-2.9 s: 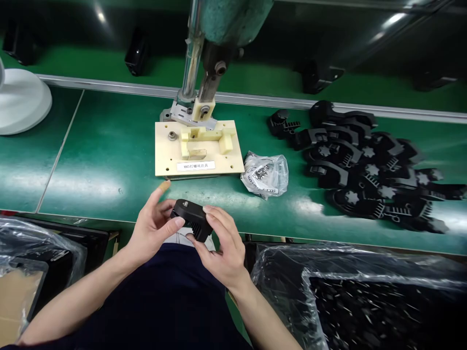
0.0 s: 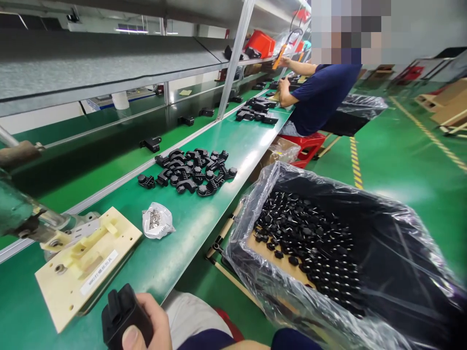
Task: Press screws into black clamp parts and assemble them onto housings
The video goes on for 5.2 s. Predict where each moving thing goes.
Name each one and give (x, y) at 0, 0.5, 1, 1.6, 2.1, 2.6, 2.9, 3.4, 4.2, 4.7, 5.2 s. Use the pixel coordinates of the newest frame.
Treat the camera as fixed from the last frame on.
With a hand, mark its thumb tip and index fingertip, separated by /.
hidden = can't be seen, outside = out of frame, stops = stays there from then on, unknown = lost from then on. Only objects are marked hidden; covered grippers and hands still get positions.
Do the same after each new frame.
black clamp part with knob: (122, 310) (138, 289) outside outside outside outside outside outside outside (161, 262) (138, 316)
black rectangular housing: hidden outside outside outside outside outside outside outside outside (110, 318) outside

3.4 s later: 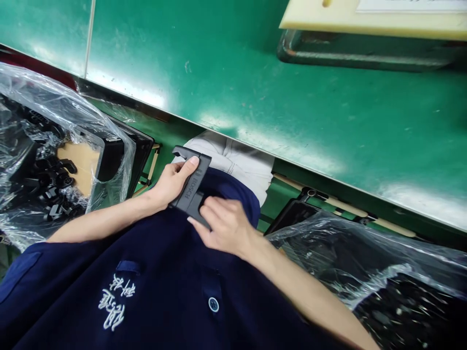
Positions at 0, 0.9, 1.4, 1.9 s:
black clamp part with knob: (200, 210) (250, 166) hidden hidden
black rectangular housing: (195, 187) (199, 177) (411, 202) (334, 205)
right hand: (194, 209)/(205, 213) (239, 183)/(256, 150) (421, 268)/(441, 217) unknown

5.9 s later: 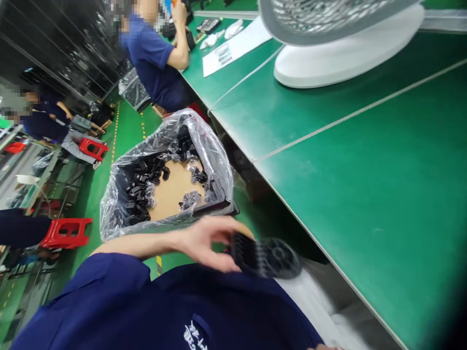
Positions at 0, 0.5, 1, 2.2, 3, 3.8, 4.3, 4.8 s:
black clamp part with knob: (264, 257) (272, 290) (280, 320) hidden hidden hidden hidden hidden

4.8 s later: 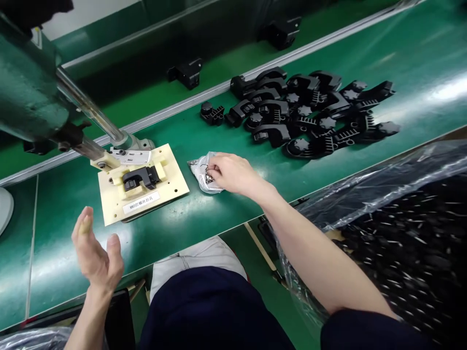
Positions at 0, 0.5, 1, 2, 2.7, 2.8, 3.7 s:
small metal screw: hidden (212, 180) (155, 238) (134, 214) (117, 166) stops
left hand: (114, 232)/(87, 215) (147, 254)/(134, 231) (152, 240)/(147, 222) (125, 216)/(119, 202) (113, 166)/(100, 147) (112, 165)/(99, 146) (115, 164)/(93, 141)
right hand: (213, 170)/(210, 175) (207, 176)/(211, 171) (162, 232)/(147, 213) (134, 209)/(135, 217) (118, 164)/(120, 168) (118, 164)/(120, 168) (119, 160)/(134, 171)

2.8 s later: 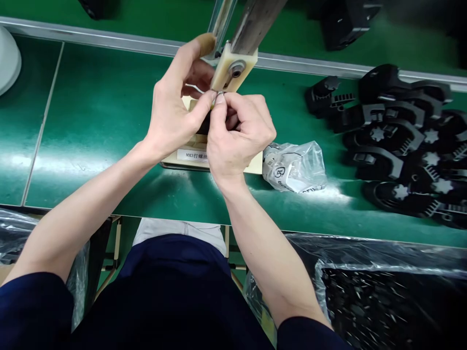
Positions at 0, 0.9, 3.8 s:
left hand: (224, 88)/(222, 37) (230, 88)/(227, 16) (135, 162)/(139, 151)
right hand: (220, 92)/(210, 100) (226, 86)/(220, 115) unknown

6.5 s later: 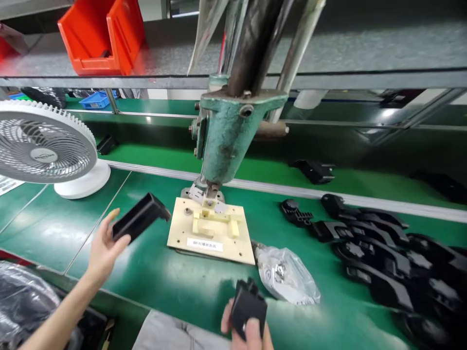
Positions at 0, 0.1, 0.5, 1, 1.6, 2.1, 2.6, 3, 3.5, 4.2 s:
black clamp part with knob: (249, 308) (248, 296) (250, 324) outside outside outside (227, 344) outside (162, 342) outside
black rectangular housing: (140, 219) (140, 251) outside outside outside outside outside (146, 349) outside (132, 343)
left hand: (131, 229)/(120, 209) (128, 264)/(115, 234) outside/(144, 345) outside outside outside outside (152, 344)/(154, 333) outside (143, 329)/(140, 329)
right hand: (252, 316)/(235, 294) (254, 308)/(232, 286) (259, 345)/(231, 313) outside/(256, 337) outside/(251, 329) unknown

